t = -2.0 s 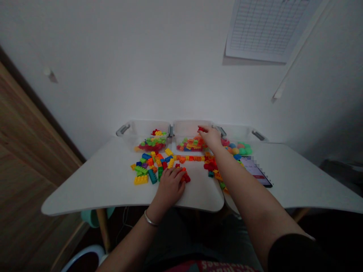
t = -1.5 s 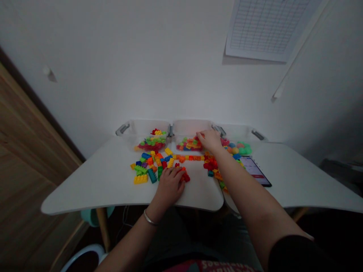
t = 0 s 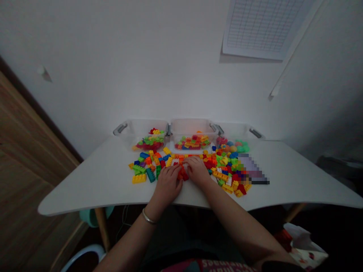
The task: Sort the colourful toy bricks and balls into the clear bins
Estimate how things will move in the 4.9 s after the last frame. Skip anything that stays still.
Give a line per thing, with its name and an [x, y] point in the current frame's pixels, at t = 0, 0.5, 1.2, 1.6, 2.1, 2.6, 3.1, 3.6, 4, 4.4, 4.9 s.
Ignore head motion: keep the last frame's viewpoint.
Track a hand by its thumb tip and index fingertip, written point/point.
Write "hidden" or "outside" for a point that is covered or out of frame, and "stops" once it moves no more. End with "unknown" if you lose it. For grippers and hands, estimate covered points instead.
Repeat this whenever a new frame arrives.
long orange toy brick: [183, 167] [184, 167] [185, 163] [185, 159] [204, 124] [184, 139] [184, 139] [184, 139] [184, 139] [184, 139] hidden
small orange toy brick: hidden hidden [186, 170] [186, 170] [186, 170] [186, 170] [186, 170] [187, 170] [187, 170] [192, 161] [202, 126]
right hand: [190, 167]/[182, 163] [190, 166]/[187, 164] [191, 166]/[189, 163] [189, 163]/[189, 164] [208, 130]/[208, 124] unknown

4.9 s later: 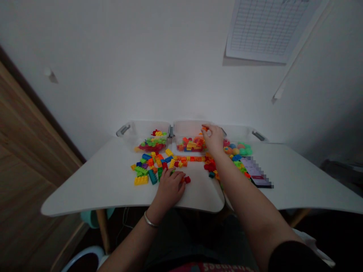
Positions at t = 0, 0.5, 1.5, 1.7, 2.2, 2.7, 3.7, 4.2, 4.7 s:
small orange toy brick: [205, 128] [199, 136] hidden hidden hidden hidden hidden hidden hidden
small red toy brick: hidden [207, 167] [207, 167] [204, 168] [199, 170] [197, 174] [197, 134] hidden hidden
right hand: [203, 130]/[203, 126] [198, 133]/[198, 137] [208, 169]/[209, 165] [206, 171]/[205, 166] [202, 172]/[197, 169] [198, 175]/[195, 173] [196, 134]/[194, 133] [196, 134]/[194, 134] [212, 160]/[210, 158]

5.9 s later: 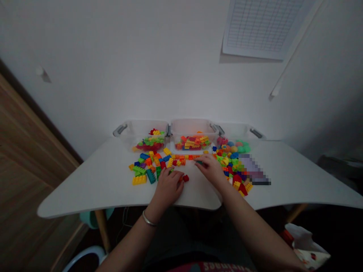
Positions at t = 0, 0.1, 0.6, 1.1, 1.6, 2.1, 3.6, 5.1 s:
small teal toy brick: [201, 163] [208, 147] [199, 135] [193, 141] stops
right hand: [197, 163]/[194, 160] [203, 148]/[201, 146] [195, 135]/[193, 133] [204, 135]/[200, 131] [209, 167]/[212, 157] [202, 167]/[202, 159] [207, 164]/[205, 163] [206, 172]/[198, 160]

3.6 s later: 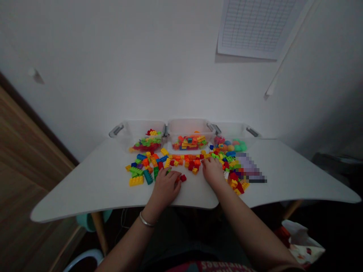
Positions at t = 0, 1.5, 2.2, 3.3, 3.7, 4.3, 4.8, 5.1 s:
small white toy brick: hidden hidden [202, 164] [188, 144] [177, 130] hidden hidden hidden
left hand: [179, 180]/[182, 177] [179, 180]/[182, 178] [178, 180]/[182, 173] [190, 146]/[190, 143] [178, 128]/[179, 129] [179, 130]/[178, 133] [194, 164]/[192, 159] [198, 168]/[197, 159]
right hand: [205, 164]/[203, 162] [204, 171]/[196, 159] [202, 168]/[198, 161] [199, 165]/[200, 160] [200, 167]/[199, 159] [200, 167]/[198, 160] [202, 168]/[199, 159] [201, 170]/[198, 157]

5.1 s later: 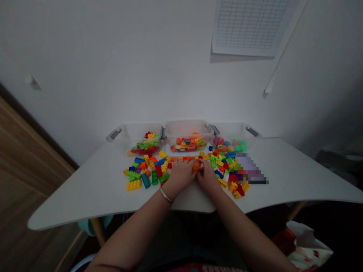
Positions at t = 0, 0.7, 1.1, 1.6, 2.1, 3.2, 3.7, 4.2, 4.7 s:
long yellow toy brick: [196, 167] [197, 166] [184, 141] [171, 132] [180, 142] [180, 142] [180, 142] hidden hidden
small yellow toy brick: hidden hidden hidden hidden hidden [197, 169] [193, 169] [142, 130] [152, 136]
left hand: [196, 171]/[195, 161] [194, 170]/[193, 166] [180, 146]/[181, 139] [169, 136]/[174, 134] [177, 141]/[177, 135] [191, 178]/[194, 174] [192, 171]/[195, 167] [144, 133]/[143, 129] [152, 135]/[154, 135]
right hand: [200, 173]/[197, 160] [197, 170]/[198, 160] [197, 170]/[198, 159] [197, 170]/[197, 160] [198, 170]/[197, 160] [199, 171]/[196, 166] [194, 173]/[193, 167] [198, 171]/[196, 162] [198, 172]/[195, 164]

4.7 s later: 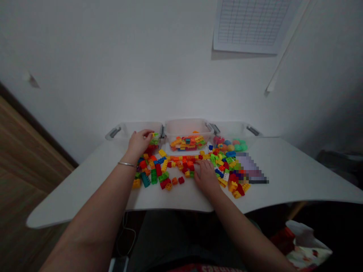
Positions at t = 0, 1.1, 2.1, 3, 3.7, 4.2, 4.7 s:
red toy brick: hidden [191, 166] [190, 166] [177, 129] [180, 127] hidden hidden
left hand: [152, 134]/[154, 133] [160, 145]/[161, 136] [194, 170]/[193, 165] [180, 130]/[181, 128] [178, 127]/[183, 129] [183, 168]/[186, 165] [182, 182]/[186, 172]
right hand: [198, 171]/[195, 163] [199, 171]/[195, 161] [197, 170]/[195, 170] [196, 171]/[190, 166] [199, 170]/[194, 162] [198, 171]/[192, 164] [196, 171]/[193, 170]

